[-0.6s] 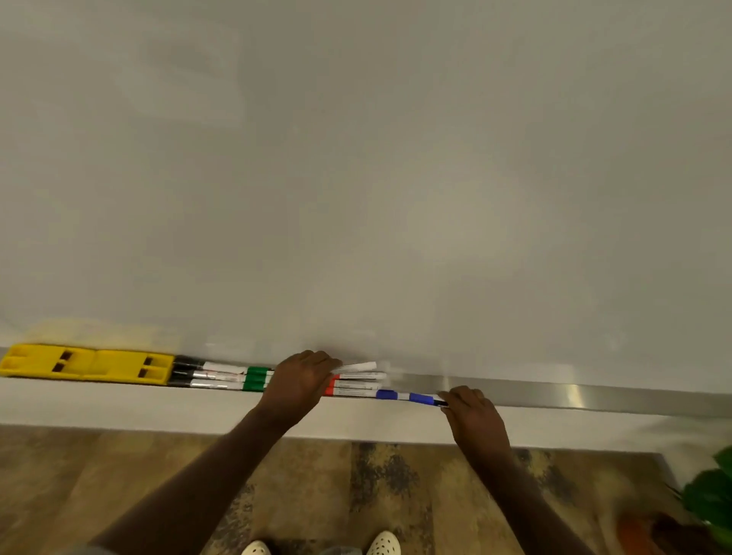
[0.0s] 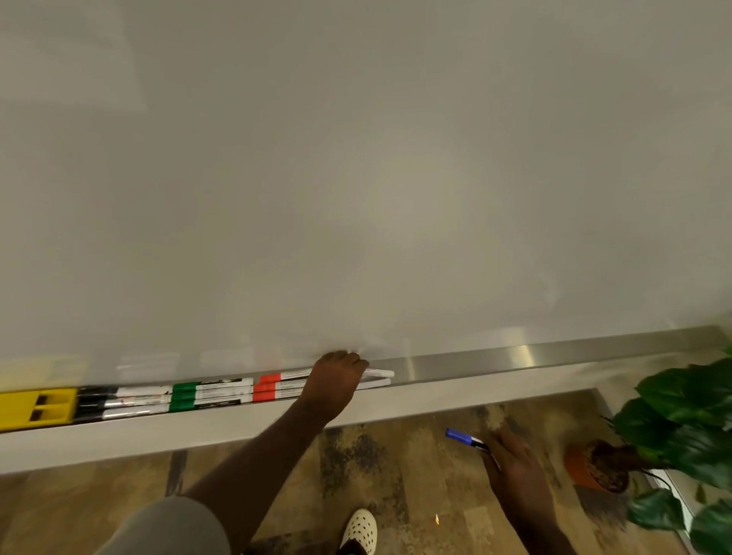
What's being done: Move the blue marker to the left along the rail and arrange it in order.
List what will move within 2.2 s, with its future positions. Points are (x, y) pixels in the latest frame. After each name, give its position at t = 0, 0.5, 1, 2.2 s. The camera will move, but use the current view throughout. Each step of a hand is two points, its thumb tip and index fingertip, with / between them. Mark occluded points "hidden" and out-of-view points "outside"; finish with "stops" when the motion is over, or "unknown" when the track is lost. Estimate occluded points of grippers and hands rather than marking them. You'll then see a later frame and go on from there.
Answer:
blue-capped marker with dark barrel: (475, 442) (453, 406) (414, 373) (362, 369)
left hand: (349, 382)/(359, 374) (371, 409)/(374, 373) (379, 416)/(379, 374) (326, 415)/(319, 382)
right hand: (481, 464)/(478, 442) (459, 429)/(459, 404) (422, 390)/(423, 372) (371, 389)/(377, 371)

